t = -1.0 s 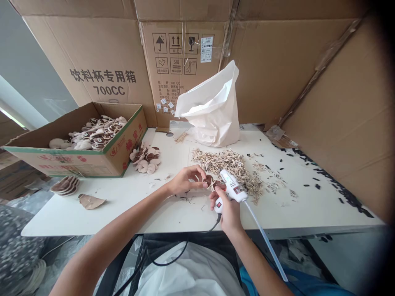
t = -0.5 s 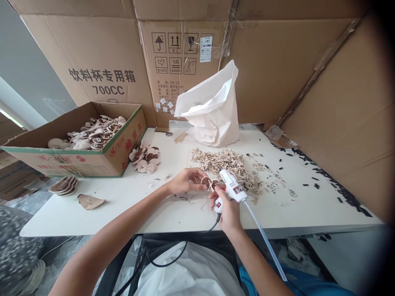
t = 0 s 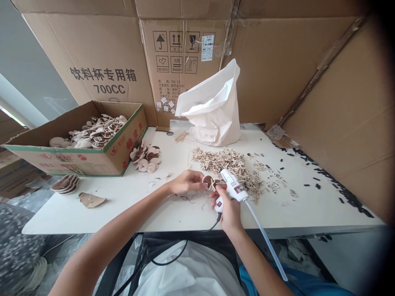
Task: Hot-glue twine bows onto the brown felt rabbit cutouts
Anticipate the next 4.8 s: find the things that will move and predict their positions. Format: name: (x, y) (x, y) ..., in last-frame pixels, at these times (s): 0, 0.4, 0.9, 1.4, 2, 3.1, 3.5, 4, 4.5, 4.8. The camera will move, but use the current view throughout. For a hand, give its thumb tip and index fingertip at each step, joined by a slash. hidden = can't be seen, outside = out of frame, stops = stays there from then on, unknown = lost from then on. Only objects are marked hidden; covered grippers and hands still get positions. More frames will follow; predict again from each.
left hand: (208, 186)/(207, 187) (208, 182)/(202, 189) (208, 181)/(199, 187) (207, 176)/(200, 187) stops

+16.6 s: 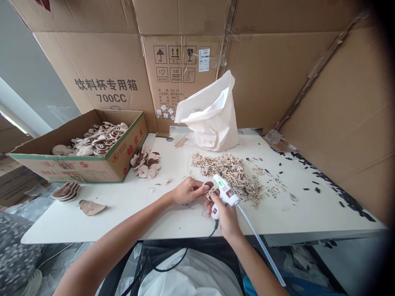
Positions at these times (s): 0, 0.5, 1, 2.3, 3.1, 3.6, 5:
left hand: (209, 187)/(203, 199) (207, 185)/(200, 200) (209, 186)/(202, 198) (207, 185)/(198, 196) (205, 186)/(198, 192) (206, 187)/(199, 192) (205, 189)/(195, 193)

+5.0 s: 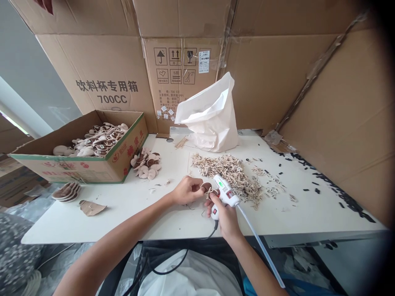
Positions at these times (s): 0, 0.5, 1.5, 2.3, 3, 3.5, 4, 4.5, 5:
brown felt rabbit cutout with twine bow: (207, 189) (188, 158) (149, 159) hidden hidden hidden hidden hidden hidden
left hand: (204, 189)/(195, 193) (185, 160)/(186, 171) (155, 159)/(151, 152) (159, 154)/(153, 151) (160, 158)/(157, 155) (162, 158)/(161, 153) (161, 158)/(163, 153) (166, 159)/(166, 157) (166, 157)/(171, 153)

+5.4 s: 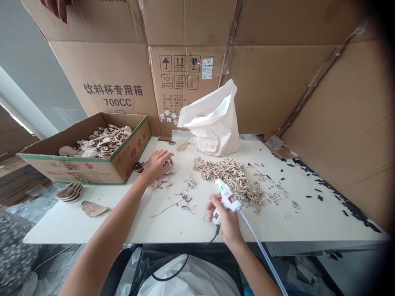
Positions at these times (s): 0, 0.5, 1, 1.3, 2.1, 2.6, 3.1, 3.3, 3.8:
brown felt rabbit cutout: hidden (168, 163) (176, 163) (186, 168) (202, 174) (205, 176) stops
left hand: (166, 160)/(174, 157) (166, 157)/(172, 155) (180, 160)/(184, 156) (189, 166)/(190, 163) (202, 178)/(200, 171) (204, 179)/(202, 175) stops
right hand: (213, 196)/(213, 199) (213, 196)/(213, 199) (213, 196)/(213, 200) (213, 196)/(213, 199) (215, 196)/(214, 200) (213, 196)/(210, 207) (213, 197)/(211, 206) stops

